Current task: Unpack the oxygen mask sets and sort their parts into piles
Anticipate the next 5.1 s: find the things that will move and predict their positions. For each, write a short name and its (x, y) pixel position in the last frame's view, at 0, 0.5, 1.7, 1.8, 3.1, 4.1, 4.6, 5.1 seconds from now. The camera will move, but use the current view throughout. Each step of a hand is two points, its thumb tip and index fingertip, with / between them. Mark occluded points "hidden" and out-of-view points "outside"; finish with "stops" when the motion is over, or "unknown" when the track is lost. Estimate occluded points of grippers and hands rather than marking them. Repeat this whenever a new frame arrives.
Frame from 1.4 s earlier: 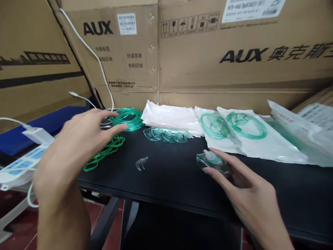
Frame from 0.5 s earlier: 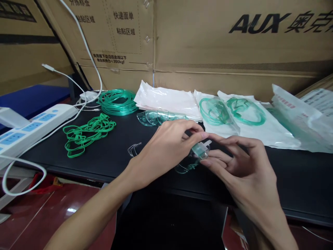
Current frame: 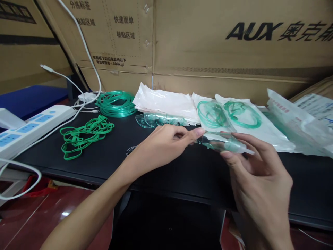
clear green oxygen mask: (221, 143) (215, 147) (216, 152) (216, 152) (211, 152) (203, 150) (203, 149) (222, 121)
metal nose clip: hidden hidden (217, 145) (217, 145) (205, 146) (132, 155) (131, 153) hidden
right hand: (220, 149)/(234, 133) (211, 150)/(214, 139) (215, 150)/(219, 134) (215, 150)/(219, 135) (211, 149)/(211, 139) (201, 154)/(203, 140) (199, 153)/(200, 139) (218, 123)/(217, 114)

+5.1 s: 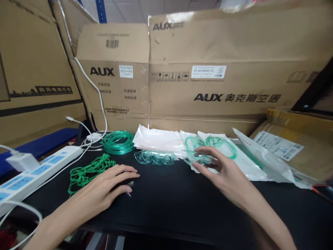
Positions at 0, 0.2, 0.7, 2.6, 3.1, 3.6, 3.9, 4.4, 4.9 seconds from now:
clear green oxygen mask: (197, 158) (181, 150) (168, 158) hidden hidden hidden hidden hidden hidden
white and clear plastic pouch: (193, 144) (193, 144) (193, 144) hidden (209, 149) (198, 132) (189, 126) (196, 132) (198, 143)
coiled green oxygen tubing: (194, 143) (194, 143) (194, 143) hidden (209, 146) (194, 124) (186, 119) (194, 127) (194, 139)
clear green oxygen mask: hidden hidden hidden hidden hidden hidden (187, 122) (197, 127) (197, 138)
green elastic strap: hidden hidden hidden hidden hidden hidden (194, 123) (204, 129) (205, 139)
left hand: (132, 185)/(140, 176) (162, 158)/(164, 152) (161, 158)/(164, 150) unknown
right hand: (193, 160)/(194, 153) (183, 154)/(181, 147) (174, 160)/(168, 153) unknown

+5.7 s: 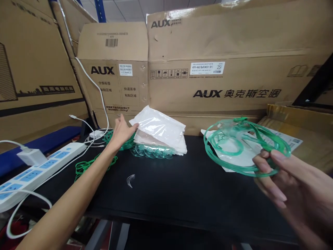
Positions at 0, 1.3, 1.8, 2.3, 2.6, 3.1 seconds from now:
white and clear plastic pouch: (160, 129) (163, 136) stops
coiled green oxygen tubing: (245, 147) (184, 186) (181, 188) (184, 191) stops
clear green oxygen mask: (234, 139) (173, 173) (176, 173) (181, 176) (180, 177) (171, 178)
green elastic strap: (249, 129) (178, 168) (178, 170) (185, 174) (183, 174) (174, 174)
left hand: (140, 124)/(130, 116) (184, 141)/(181, 140) (186, 185)/(180, 166) (188, 186)/(183, 175) (184, 185)/(180, 176) (173, 181)/(170, 178)
right hand: (267, 150)/(261, 160) (196, 175)/(191, 177) (189, 179)/(183, 181) (190, 178)/(188, 182) (191, 180)/(186, 179) (187, 175)/(183, 180)

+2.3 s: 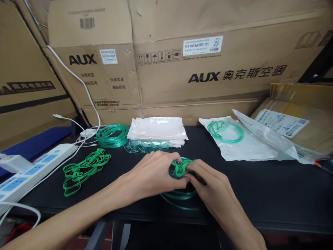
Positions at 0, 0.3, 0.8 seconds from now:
clear green oxygen mask: (177, 170) (176, 172) (167, 173)
green elastic strap: (182, 167) (180, 168) (170, 169)
left hand: (185, 180)/(180, 169) (181, 179)/(177, 170) (168, 176)/(165, 173)

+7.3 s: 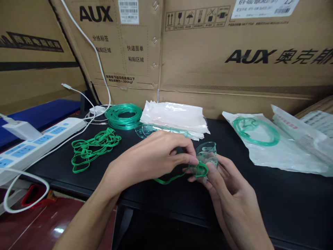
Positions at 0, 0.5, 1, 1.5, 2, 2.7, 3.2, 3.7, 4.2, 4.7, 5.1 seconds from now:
clear green oxygen mask: (206, 158) (205, 157) (211, 157) (209, 158) (213, 158) (234, 158) (233, 158) (216, 157) (214, 166) (215, 159) (206, 168)
green elastic strap: (191, 172) (186, 174) (172, 168) (192, 157) (189, 153) (190, 164) (198, 158) (104, 138) hidden hidden hidden
left hand: (197, 158)/(193, 164) (193, 155)/(194, 152) (171, 138)/(167, 141) (196, 154)/(192, 157) (197, 157)/(194, 146) (194, 167)/(182, 152) (184, 160)/(183, 163) (104, 130)/(103, 127) (210, 148)/(198, 168) (216, 157)/(217, 165) (199, 168)/(206, 163)
right hand: (207, 163)/(201, 154) (205, 163)/(203, 151) (210, 162)/(207, 151) (207, 167)/(210, 150) (212, 164)/(217, 149) (234, 164)/(238, 153) (232, 165)/(237, 155) (215, 164)/(215, 149) (207, 169)/(210, 151) (214, 162)/(210, 150) (208, 169)/(209, 154)

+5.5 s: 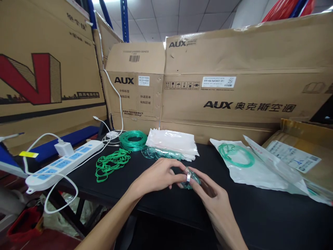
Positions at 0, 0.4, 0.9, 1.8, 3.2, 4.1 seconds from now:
metal nose clip: (188, 177) (188, 177) (191, 175) (192, 175) (181, 173) (142, 177)
left hand: (191, 178)/(189, 176) (190, 175)/(186, 170) (193, 178)/(191, 180) (196, 177)/(190, 180) (185, 178)/(190, 166) (149, 183)/(153, 169)

